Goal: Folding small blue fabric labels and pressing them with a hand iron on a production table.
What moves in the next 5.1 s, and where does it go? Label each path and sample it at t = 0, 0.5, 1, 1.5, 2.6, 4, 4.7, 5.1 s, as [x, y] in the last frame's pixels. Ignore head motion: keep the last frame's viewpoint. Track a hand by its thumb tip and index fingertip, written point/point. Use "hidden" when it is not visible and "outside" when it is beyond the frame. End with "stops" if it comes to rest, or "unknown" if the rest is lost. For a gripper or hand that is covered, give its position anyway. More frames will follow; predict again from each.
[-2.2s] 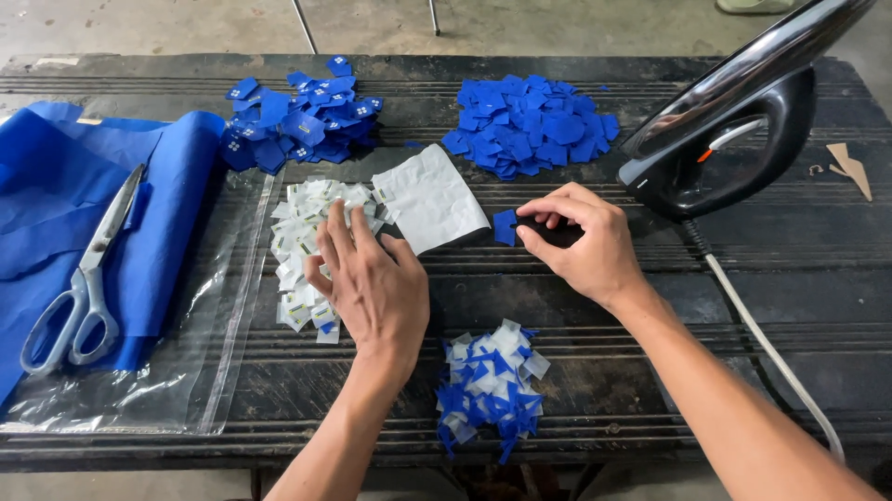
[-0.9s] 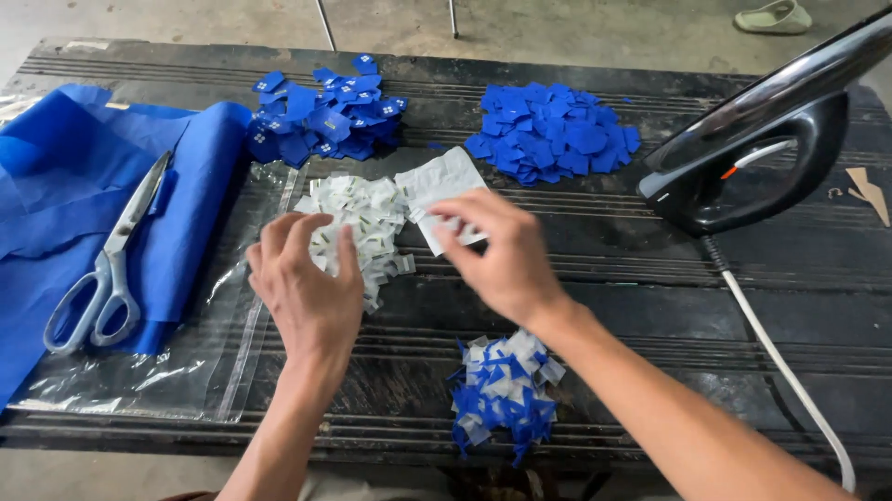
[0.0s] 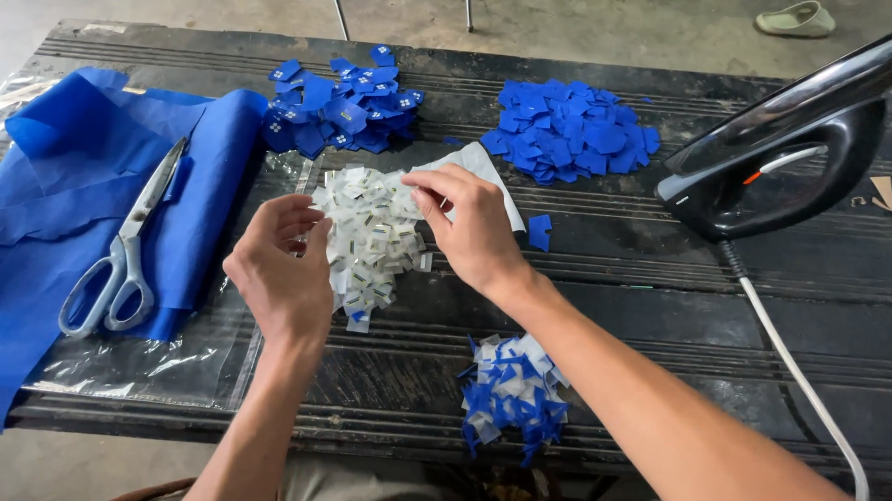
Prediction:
left hand: [327, 224]/[311, 200] [352, 244]/[349, 226] [359, 240]/[346, 239] [349, 238]/[342, 236] [341, 221]/[345, 214] [350, 213]/[366, 193] [544, 238]/[552, 228] [547, 246]/[548, 243]
right hand: [410, 191]/[400, 182] [360, 246]/[359, 214] [386, 204]/[376, 198] [387, 236]/[381, 227] [427, 211]/[408, 197] [402, 208]/[393, 206] [583, 206]/[574, 196] [575, 216]/[576, 205]

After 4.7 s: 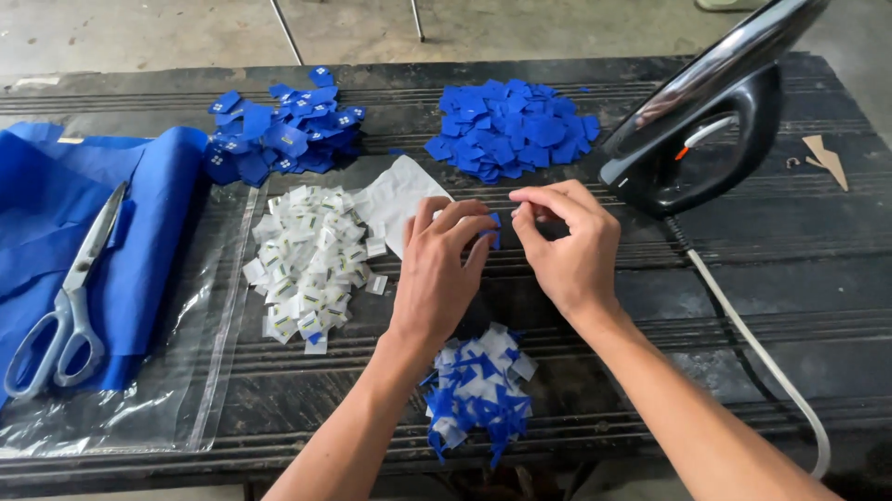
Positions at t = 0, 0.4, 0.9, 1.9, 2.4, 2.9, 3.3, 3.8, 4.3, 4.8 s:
small translucent transfer label: [516, 209] [514, 216] [501, 218] stops
right hand: [522, 202]/[511, 193] [518, 212]/[516, 202] [504, 221]/[498, 219] [504, 229]/[512, 212] [502, 230]/[508, 212] stops

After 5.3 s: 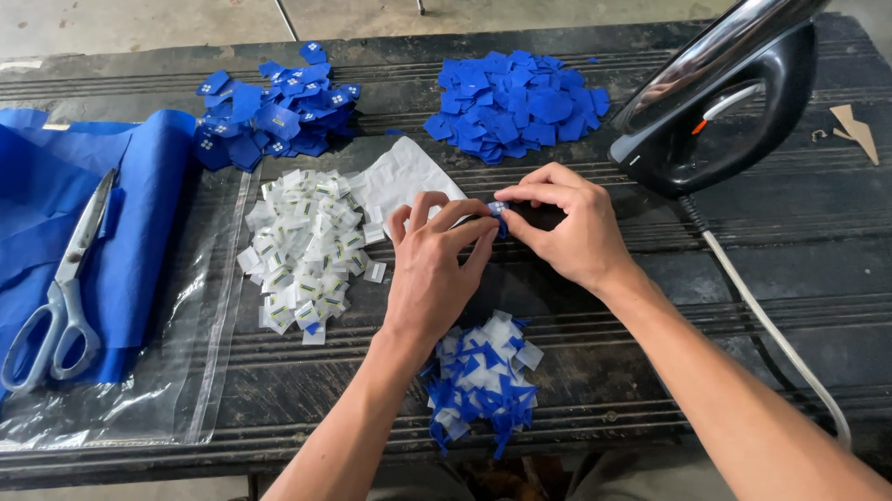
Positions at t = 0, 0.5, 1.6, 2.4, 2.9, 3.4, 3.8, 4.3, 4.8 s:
white pressing sheet: [403, 184] [403, 184] [410, 186] [428, 152] [500, 200] [501, 213] stops
left hand: [493, 234]/[498, 228] [492, 235]/[497, 227] [450, 244]/[443, 177] [439, 216]/[449, 228] [476, 244]/[503, 211] [509, 251]/[482, 189] [502, 252]/[482, 200] [492, 240]/[483, 201] [491, 241]/[481, 199]
right hand: [498, 214]/[496, 194] [499, 215]/[500, 196] [489, 228]/[500, 191] [516, 178]/[504, 184] [544, 168]/[537, 180] [544, 177]/[569, 132] [498, 223]/[507, 193] [500, 228]/[508, 195] [641, 168]/[665, 194]

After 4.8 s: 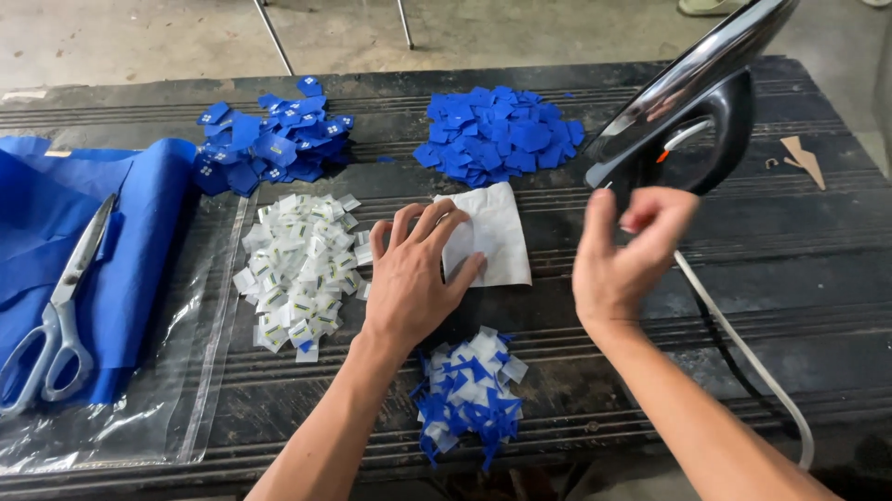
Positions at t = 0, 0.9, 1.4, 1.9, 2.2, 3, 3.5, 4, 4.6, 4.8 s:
black clothes iron: [683, 109] [650, 102] [619, 202] [609, 212] [608, 211] [612, 210] [615, 211] [634, 173] [652, 116] [664, 114]
right hand: [610, 193]/[632, 216] [687, 118]/[703, 124] [571, 147]/[620, 158] [556, 195]/[604, 186] [555, 196]/[604, 186] [562, 197]/[611, 187] [558, 197]/[613, 187] [609, 121]/[640, 129] [725, 98]/[701, 129] [743, 107]/[712, 139]

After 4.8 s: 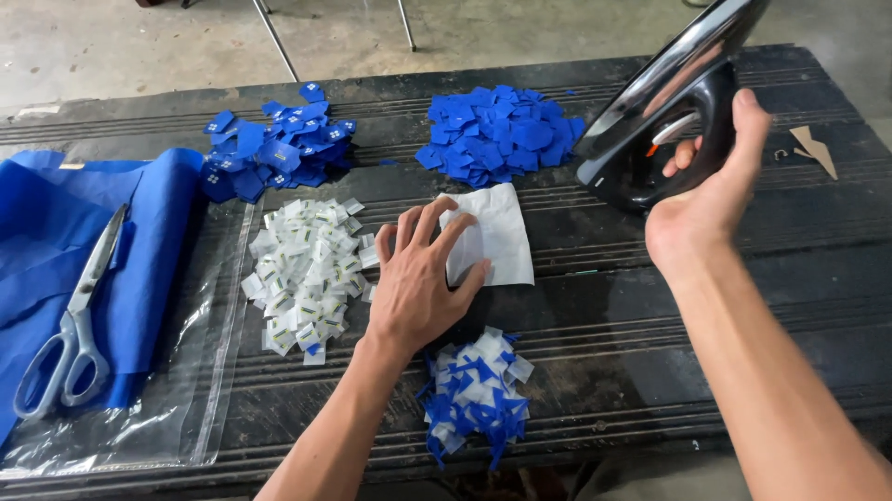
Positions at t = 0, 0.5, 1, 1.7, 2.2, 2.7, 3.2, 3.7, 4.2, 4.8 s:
white pressing sheet: [486, 237] [488, 236] [476, 221] [469, 221] [432, 238] [407, 223] stops
left hand: [486, 263]/[474, 225] [507, 291]/[489, 248] [462, 236]/[464, 239] [448, 230]/[451, 230] [448, 225]/[428, 217] [439, 224]/[428, 208] [485, 253]/[481, 231] [482, 245]/[482, 238] stops
right hand: [745, 99]/[715, 133] [742, 137]/[763, 157] [515, 241]/[515, 239] [492, 252]/[491, 247] [500, 247]/[503, 251] [500, 241]/[493, 236] [490, 244]/[494, 223] [485, 245]/[487, 213] [485, 247]/[493, 235] [487, 246]/[487, 238]

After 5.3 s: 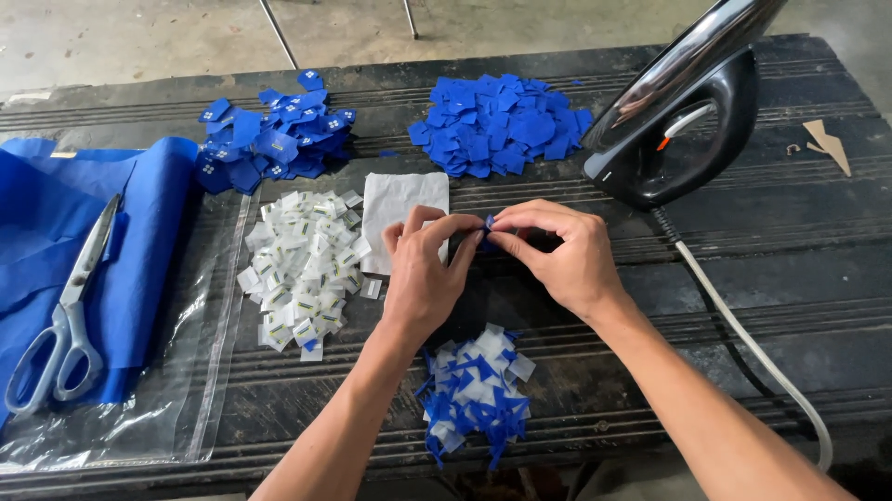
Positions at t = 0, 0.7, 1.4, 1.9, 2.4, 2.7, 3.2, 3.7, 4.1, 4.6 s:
small blue fabric piece: [486, 230] [488, 231] [485, 231] [478, 226] [473, 225] [469, 225] [384, 170] [283, 145] hidden hidden
small translucent transfer label: [489, 221] [490, 221] [509, 232] [490, 334] hidden hidden hidden hidden hidden hidden
left hand: [479, 234]/[483, 225] [473, 236]/[484, 226] [470, 232]/[477, 223] [462, 227]/[468, 217] [458, 225]/[467, 214] [455, 230]/[460, 217] [372, 179]/[375, 172] [309, 160]/[311, 156] [435, 222]/[441, 215] [438, 227]/[443, 207]
right hand: [490, 234]/[489, 228] [497, 225]/[494, 222] [509, 227]/[507, 222] [495, 331]/[490, 323] [492, 221]/[497, 228] [478, 235]/[502, 207] [478, 230]/[496, 232] [479, 232]/[494, 231] [488, 203]/[478, 184] [471, 190]/[465, 170]

